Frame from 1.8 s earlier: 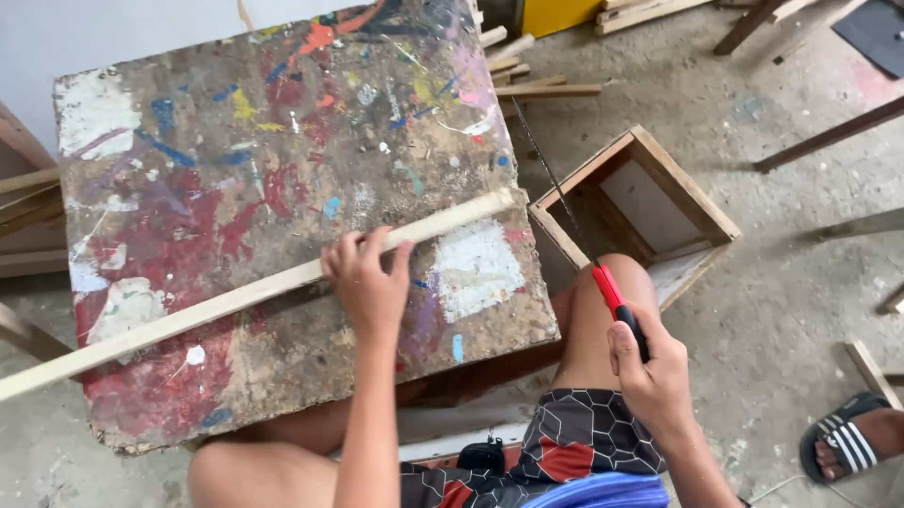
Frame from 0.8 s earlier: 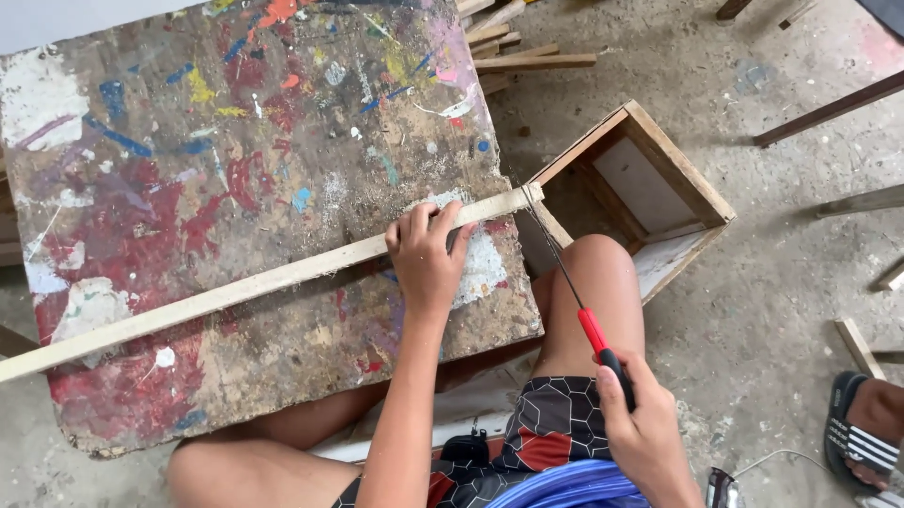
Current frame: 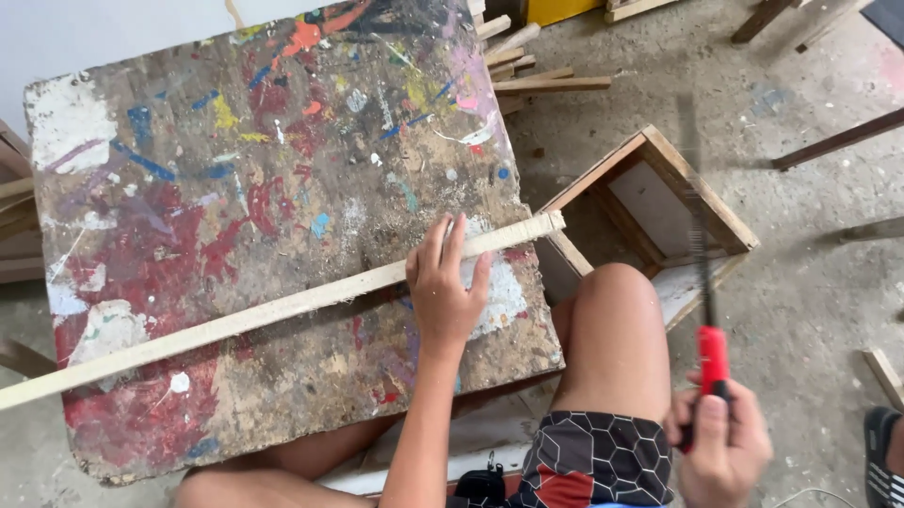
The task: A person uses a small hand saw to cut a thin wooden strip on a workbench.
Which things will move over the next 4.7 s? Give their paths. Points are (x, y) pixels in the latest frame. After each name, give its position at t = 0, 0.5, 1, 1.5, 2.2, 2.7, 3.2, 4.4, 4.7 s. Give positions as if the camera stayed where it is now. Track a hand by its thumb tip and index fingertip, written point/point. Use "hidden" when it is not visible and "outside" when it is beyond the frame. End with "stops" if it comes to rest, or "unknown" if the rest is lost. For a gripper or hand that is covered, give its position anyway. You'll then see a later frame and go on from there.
small hand saw with red and black handle: (705, 282) (702, 267) (686, 263) (694, 263) (606, 327) (616, 321) (617, 329) (567, 258) (599, 341)
long thin pale wooden strip: (280, 308) (294, 302) (312, 303) (320, 293) (300, 304) (288, 308) (285, 310) (286, 310) (300, 304)
left hand: (486, 252)/(461, 216) (469, 252)/(459, 218) (486, 257)/(463, 222) (483, 255)/(460, 220) (488, 252)/(479, 232) stops
right hand: (710, 397)/(693, 381) (711, 378)/(699, 365) (709, 381)/(695, 365) (713, 367)/(699, 352) (651, 419)/(638, 397) (672, 407)/(635, 404) (661, 411)/(632, 403) (586, 324)/(567, 335) (638, 435)/(615, 443)

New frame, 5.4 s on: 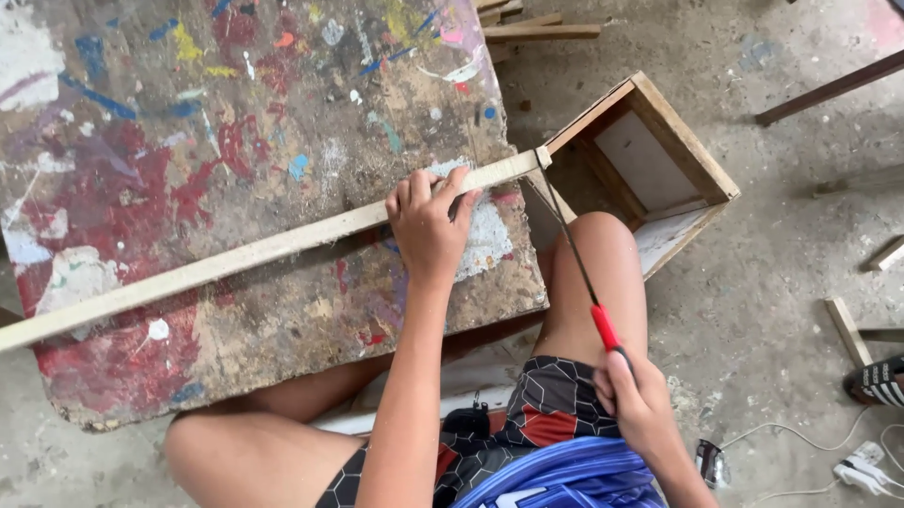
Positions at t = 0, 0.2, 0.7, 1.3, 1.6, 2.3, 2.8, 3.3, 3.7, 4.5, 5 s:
small hand saw with red and black handle: (583, 275) (585, 269) (554, 209) (547, 189) (559, 216) (545, 186) (561, 234) (548, 191) (555, 181) (565, 186) (568, 172)
long thin pale wooden strip: (273, 247) (277, 247) (275, 249) (272, 248) (265, 249) (261, 252) (267, 252) (203, 275) (160, 284) (199, 243) (226, 237)
right hand: (611, 352)/(616, 385) (617, 351)/(614, 380) (572, 274)/(582, 309) (565, 248)/(558, 281) (578, 277)/(576, 322) (559, 241)/(554, 278) (588, 307)/(577, 340) (564, 238)/(555, 270) (570, 223)/(564, 257) (590, 242)/(584, 277) (602, 211)/(587, 242)

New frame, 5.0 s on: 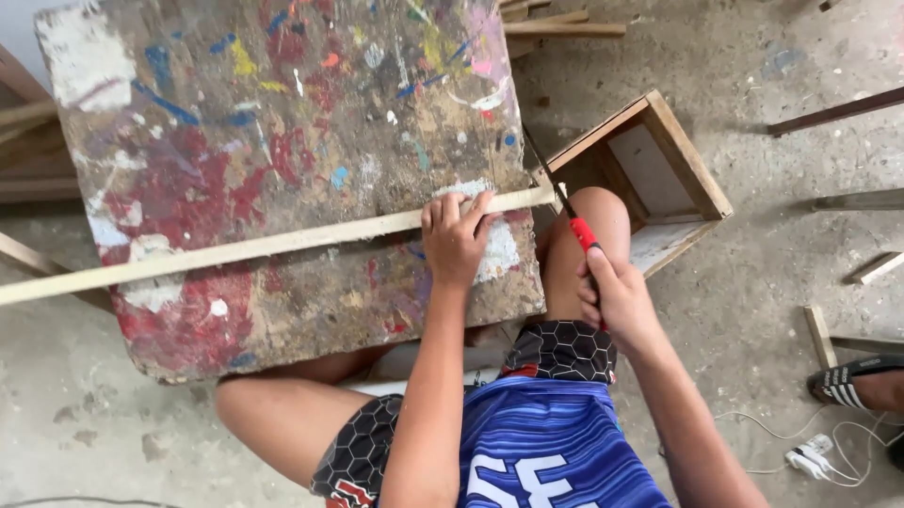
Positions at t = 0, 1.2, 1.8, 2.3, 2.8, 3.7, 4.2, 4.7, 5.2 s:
small hand saw with red and black handle: (569, 212) (572, 248) (562, 212) (558, 198) (568, 227) (576, 253) (557, 202) (566, 227) (564, 209)
long thin pale wooden strip: (280, 243) (301, 242) (298, 242) (302, 251) (296, 255) (298, 250) (295, 251) (297, 252) (290, 237)
right hand: (593, 248)/(578, 272) (593, 312)/(580, 330) (582, 267)/(570, 286) (580, 241)/(564, 262) (592, 284)/(579, 301) (599, 319)/(597, 351) (575, 253)/(565, 275) (591, 281)/(583, 312) (586, 259)/(573, 281)

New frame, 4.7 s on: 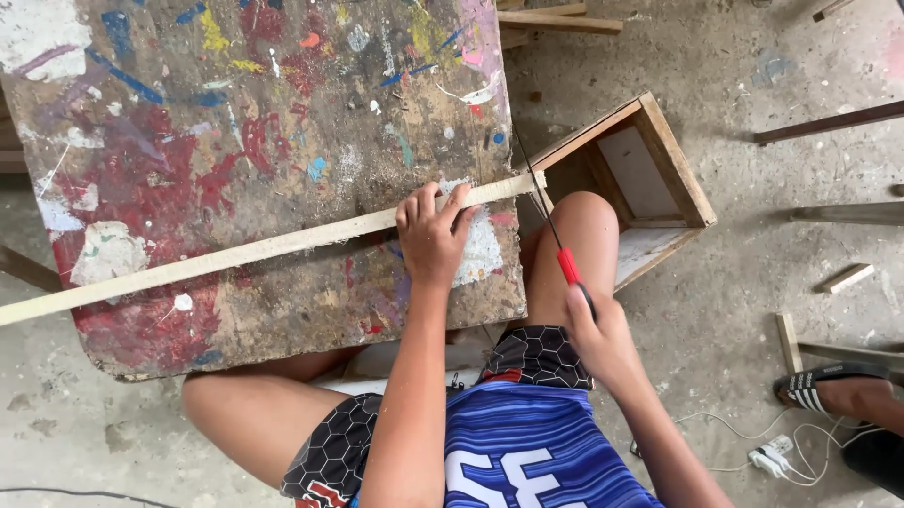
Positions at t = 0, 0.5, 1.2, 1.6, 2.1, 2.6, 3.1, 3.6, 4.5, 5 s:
small hand saw with red and black handle: (554, 233) (552, 214) (545, 202) (620, 165) (554, 256) (567, 269) (567, 264) (580, 272) stops
right hand: (576, 290)/(567, 321) (572, 267)/(558, 289) (563, 258)/(552, 269) (623, 237)/(588, 244) (572, 323)/(553, 333) (586, 335)/(565, 348) (587, 338)/(569, 347) (599, 352)/(579, 359) (596, 343)/(576, 354) (602, 340)/(581, 354)

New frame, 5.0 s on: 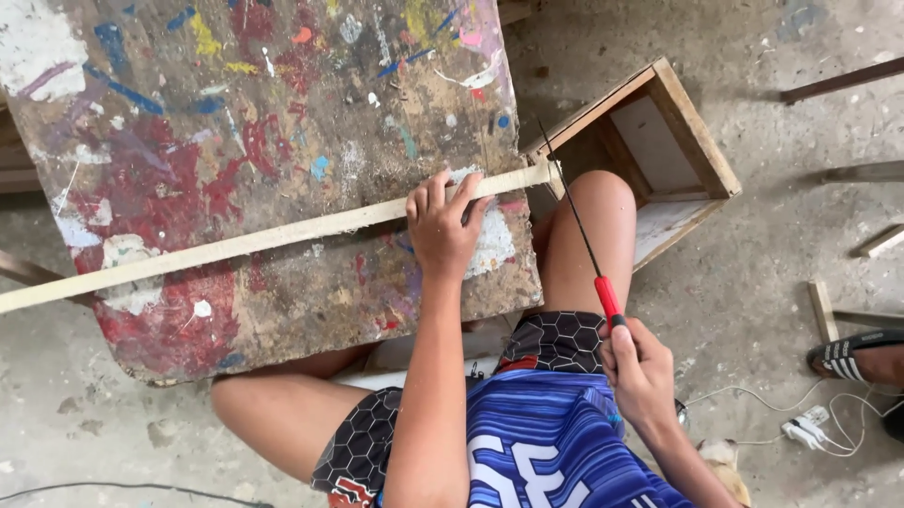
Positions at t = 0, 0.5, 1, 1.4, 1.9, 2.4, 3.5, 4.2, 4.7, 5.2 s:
small hand saw with red and black handle: (590, 254) (617, 267) (584, 270) (579, 253) (564, 222) (564, 208) (557, 244) (561, 246) (577, 276) (577, 276)
long thin pale wooden strip: (278, 236) (278, 235) (280, 236) (277, 235) (282, 233) (275, 231) (294, 262) (308, 248) (315, 250) (316, 249)
left hand: (489, 196)/(477, 176) (488, 195)/(475, 175) (488, 195)/(475, 175) (487, 194)/(475, 175) (490, 196)/(475, 176) (498, 200)/(479, 179) (488, 208)/(472, 195) (516, 191)/(496, 183) stops
right hand: (620, 327)/(600, 341) (633, 335)/(611, 345) (603, 329)/(585, 343) (602, 321)/(588, 342) (580, 277)/(566, 306) (584, 268)/(567, 287) (569, 300)/(566, 322) (575, 305)/(569, 330) (596, 347)/(584, 361) (598, 348)/(580, 364)

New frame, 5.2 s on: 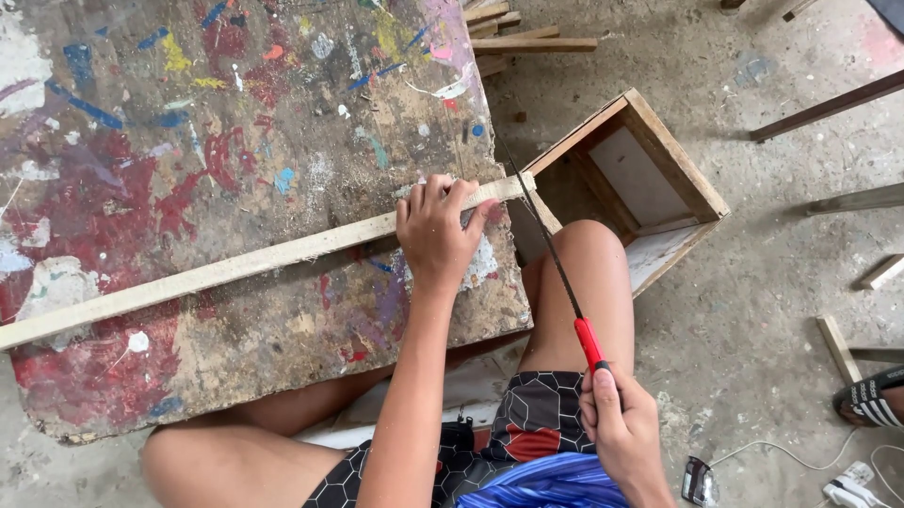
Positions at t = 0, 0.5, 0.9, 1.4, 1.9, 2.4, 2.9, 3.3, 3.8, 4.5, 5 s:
small hand saw with red and black handle: (568, 289) (588, 286) (581, 283) (569, 289) (555, 275) (564, 305) (531, 210) (565, 309) (535, 221) (529, 209) (558, 294)
long thin pale wooden strip: (266, 258) (271, 257) (274, 256) (275, 256) (274, 255) (261, 259) (253, 269) (263, 258) (264, 258) (276, 254) (288, 249)
right hand: (600, 372)/(582, 395) (634, 355)/(602, 384) (609, 362)/(589, 382) (599, 373)/(582, 394) (578, 353)/(579, 387) (593, 392)/(586, 422) (551, 269)/(548, 302) (592, 389)/(582, 414) (558, 274)/(546, 309) (547, 264)/(535, 292) (581, 367)/(574, 396)

